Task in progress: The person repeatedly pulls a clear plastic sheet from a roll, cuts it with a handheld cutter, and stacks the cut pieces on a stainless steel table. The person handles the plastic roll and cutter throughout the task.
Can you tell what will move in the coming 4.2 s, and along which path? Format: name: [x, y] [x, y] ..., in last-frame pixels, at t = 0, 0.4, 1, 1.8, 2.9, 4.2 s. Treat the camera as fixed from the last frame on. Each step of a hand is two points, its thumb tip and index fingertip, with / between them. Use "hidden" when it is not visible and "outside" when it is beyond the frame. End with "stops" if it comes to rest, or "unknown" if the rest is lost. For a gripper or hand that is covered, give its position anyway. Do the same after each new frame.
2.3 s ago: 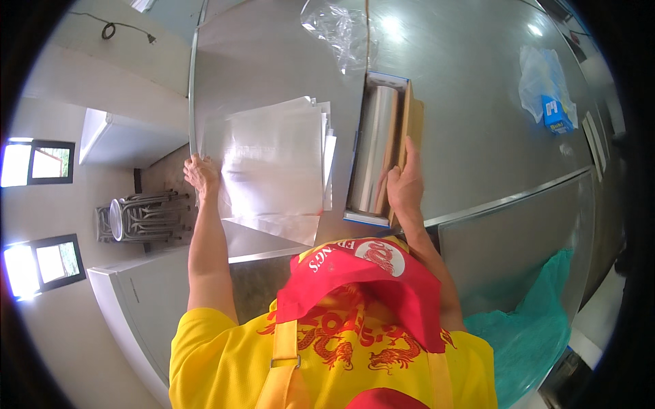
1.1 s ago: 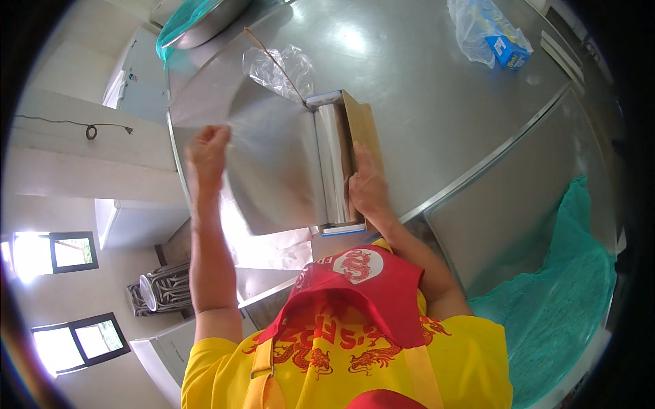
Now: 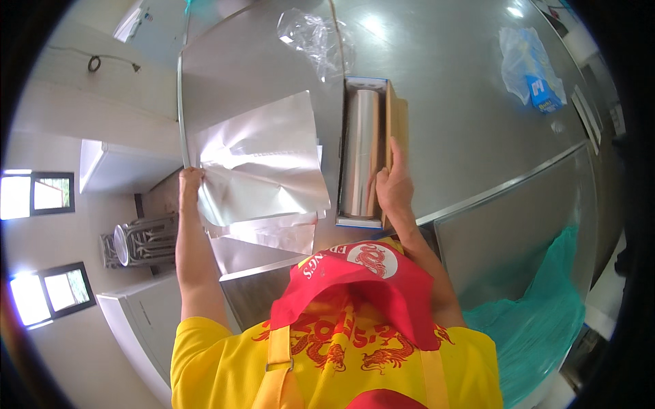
aluminum foil sheet: [262, 162] [260, 184] [266, 180] [266, 180] [266, 180] hidden
aluminum foil sheet: hidden hidden hidden hidden [264, 137] [259, 170]
left hand: [198, 173]/[198, 177] [200, 183]/[198, 183] [258, 155]/[255, 143] [343, 124]/[335, 118] [178, 114]/[178, 118] [346, 132]/[339, 125]

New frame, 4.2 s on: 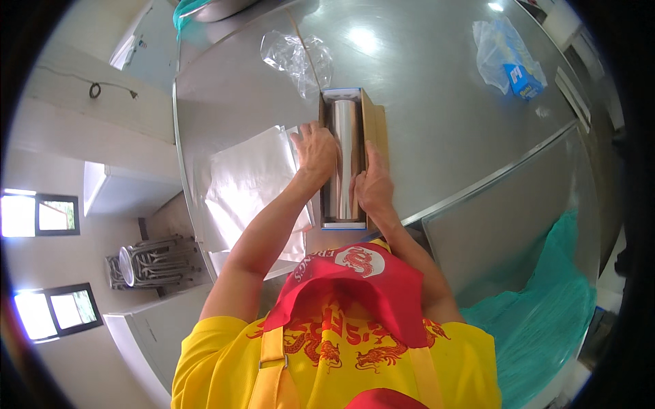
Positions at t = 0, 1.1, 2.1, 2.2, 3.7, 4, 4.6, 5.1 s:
aluminum foil sheet: hidden [247, 163] [246, 198] [246, 198] hidden hidden hidden hidden
aluminum foil sheet: hidden hidden hidden hidden [255, 191] [252, 196] [252, 205] [252, 205]
left hand: [330, 143]/[323, 138] [173, 147]/[176, 149] [333, 159]/[326, 146] [335, 156]/[327, 145] [198, 205]/[199, 207] [200, 203]/[199, 204] [336, 150]/[326, 146] [251, 119]/[252, 120]

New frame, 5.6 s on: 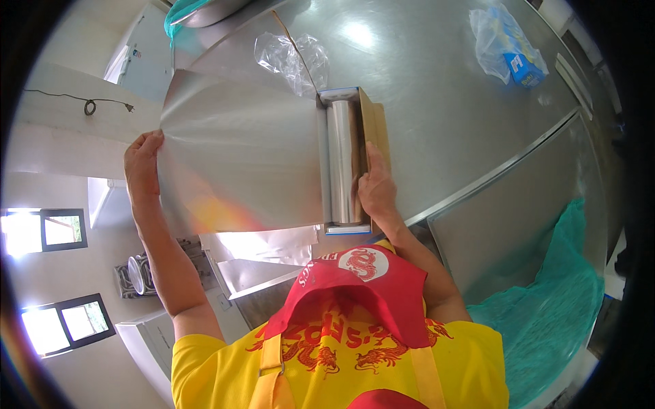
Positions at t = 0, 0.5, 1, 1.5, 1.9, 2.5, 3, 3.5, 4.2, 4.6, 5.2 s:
foil roll in blue cardboard dispenser box: [347, 161] [349, 162] [351, 163] [349, 162] [350, 162] [348, 161] [346, 161] [348, 161] [358, 157] stops
aluminum foil sheet: [242, 155] [232, 157] [258, 196] [256, 197] [255, 198] [255, 198] [255, 198] [255, 198] hidden hidden hidden
aluminum foil sheet: hidden hidden hidden hidden hidden hidden [261, 147] [240, 159] [259, 201] [250, 211] [250, 211]
left hand: [158, 133]/[162, 134] [156, 138]/[162, 137] [209, 209]/[210, 212] [204, 209]/[200, 203] [222, 186]/[218, 180] [326, 143]/[318, 142] [189, 111]/[195, 115] [157, 138]/[162, 143] [216, 201]/[215, 201] [236, 187]/[233, 182] [333, 161]/[322, 155]
right hand: [369, 174]/[372, 144] [373, 175]/[374, 144] [374, 174]/[375, 145] [371, 173]/[372, 143] [370, 172]/[371, 143] [368, 172]/[369, 141] [368, 174]/[369, 142] [369, 173]/[371, 143] [383, 165]/[382, 135] [376, 151]/[385, 125] [365, 150]/[370, 124]

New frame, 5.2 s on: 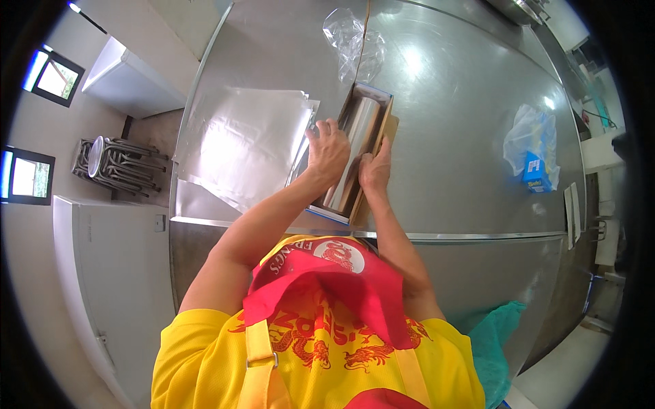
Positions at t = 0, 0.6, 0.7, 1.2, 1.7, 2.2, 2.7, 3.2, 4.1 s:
aluminum foil sheet: hidden hidden hidden hidden [306, 95] [249, 126] [253, 149] [246, 139] [246, 139]
left hand: [336, 147]/[331, 136] [341, 138]/[336, 127] [342, 137]/[337, 126] [342, 116]/[335, 113] [241, 13]/[244, 18] [191, 89]/[191, 94] [199, 129]/[196, 130] [322, 143]/[324, 129] [333, 100]/[327, 99]

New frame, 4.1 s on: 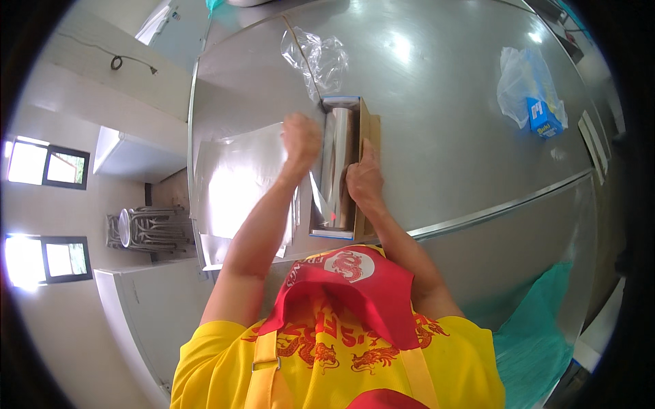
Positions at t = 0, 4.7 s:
foil roll in blue cardboard dispenser box: [342, 168] [361, 167]
left hand: [311, 121]/[308, 121] [208, 187]/[206, 188]

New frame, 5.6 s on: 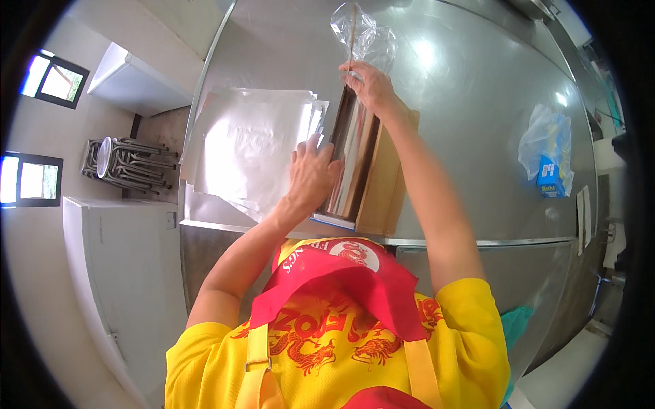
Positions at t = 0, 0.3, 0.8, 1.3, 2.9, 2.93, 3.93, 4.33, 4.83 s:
foil roll in blue cardboard dispenser box: [361, 158] [359, 155] [348, 159] [343, 163] [351, 168] [351, 168] [341, 161] [346, 163] [366, 168]
aluminum foil sheet: hidden hidden hidden [283, 121] [249, 152] [249, 152] hidden hidden hidden
aluminum foil sheet: hidden hidden hidden hidden hidden hidden [270, 104] [249, 130] [256, 156]
left hand: [335, 161]/[328, 144] [342, 152]/[334, 141] [335, 131]/[327, 126] [248, 65]/[247, 72] [299, 150]/[299, 138] [319, 153]/[317, 141] [205, 40]/[209, 45] [173, 96]/[174, 100] [195, 151]/[195, 150]
right hand: [344, 77]/[347, 63] [339, 66]/[340, 64] [341, 77]/[342, 76] [344, 77]/[342, 77] [345, 82]/[347, 81] [345, 82]/[347, 81] [343, 77]/[342, 79] [346, 79]/[345, 79] [355, 82]/[353, 81]

